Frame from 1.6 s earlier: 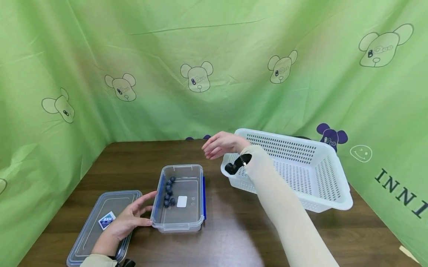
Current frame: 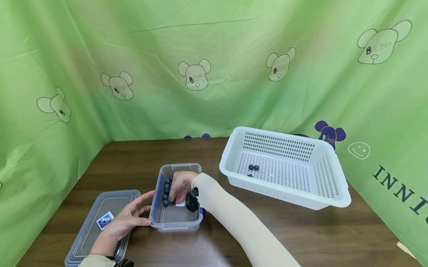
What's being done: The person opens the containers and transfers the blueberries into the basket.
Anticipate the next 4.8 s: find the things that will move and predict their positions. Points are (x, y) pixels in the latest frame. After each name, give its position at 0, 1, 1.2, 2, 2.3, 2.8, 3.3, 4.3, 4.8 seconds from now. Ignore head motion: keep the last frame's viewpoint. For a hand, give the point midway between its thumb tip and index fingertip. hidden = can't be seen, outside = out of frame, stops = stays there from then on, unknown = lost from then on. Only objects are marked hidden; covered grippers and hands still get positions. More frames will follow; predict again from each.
blueberry: (172, 202) (173, 184) (177, 176) (220, 148) (236, 149) (250, 165) (248, 172) stops
right hand: (182, 200) (185, 182) (189, 173) (232, 147) (249, 147) (262, 164) (261, 167) (234, 149) (206, 165)

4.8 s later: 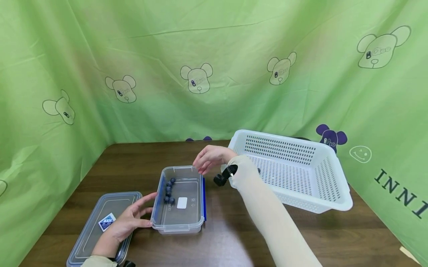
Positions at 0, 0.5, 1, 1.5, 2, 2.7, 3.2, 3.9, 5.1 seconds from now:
blueberry: (172, 200) (172, 200) (172, 200) (173, 201) (173, 202) (178, 179) (201, 157) (245, 147) (267, 170)
right hand: (207, 167) (187, 186) (184, 197) (183, 200) (184, 200) (189, 177) (213, 155) (259, 146) (279, 167)

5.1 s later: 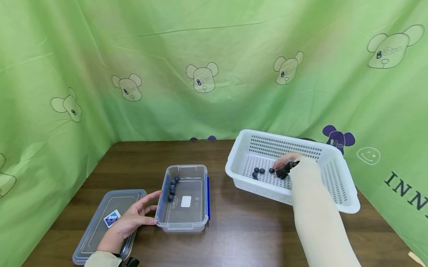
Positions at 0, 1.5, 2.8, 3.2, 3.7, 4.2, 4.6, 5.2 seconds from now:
blueberry: (171, 197) (171, 197) (171, 197) (172, 196) (173, 187) (188, 166) (206, 154) (238, 148)
right hand: (285, 168) (203, 164) (184, 194) (185, 195) (186, 185) (199, 166) (217, 154) (250, 148)

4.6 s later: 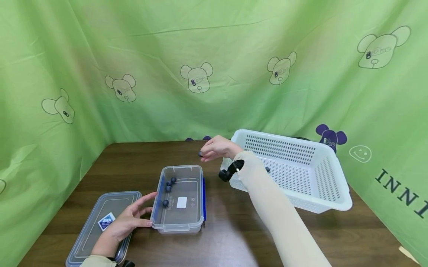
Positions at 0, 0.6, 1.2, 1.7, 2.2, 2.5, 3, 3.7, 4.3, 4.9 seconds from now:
blueberry: (201, 154) (233, 147) (256, 162) (260, 169) hidden hidden hidden (260, 174) stops
right hand: (212, 154) (245, 147) (268, 163) (271, 168) (259, 156) (244, 148) (218, 157) (188, 186) (178, 201) (176, 202)

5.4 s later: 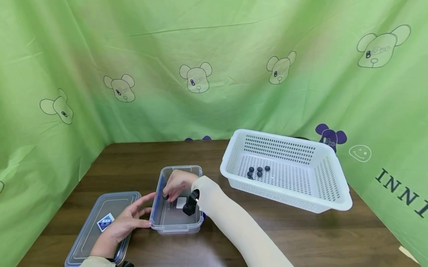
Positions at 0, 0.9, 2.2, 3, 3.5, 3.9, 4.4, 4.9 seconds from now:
blueberry: (165, 197) (202, 157) (256, 167) hidden hidden (259, 169) stops
right hand: (176, 196) (213, 155) (268, 166) (258, 158) (227, 153) (200, 165) (182, 182) (179, 189)

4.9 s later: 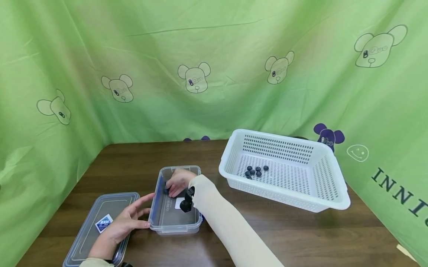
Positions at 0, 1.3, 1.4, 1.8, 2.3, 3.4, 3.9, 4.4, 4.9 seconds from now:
blueberry: (167, 191) (173, 176) (176, 170) (198, 156) (235, 150) (254, 167) stops
right hand: (178, 189) (184, 174) (187, 170) (209, 155) (246, 150) (266, 166) (255, 153) (224, 148) (192, 170)

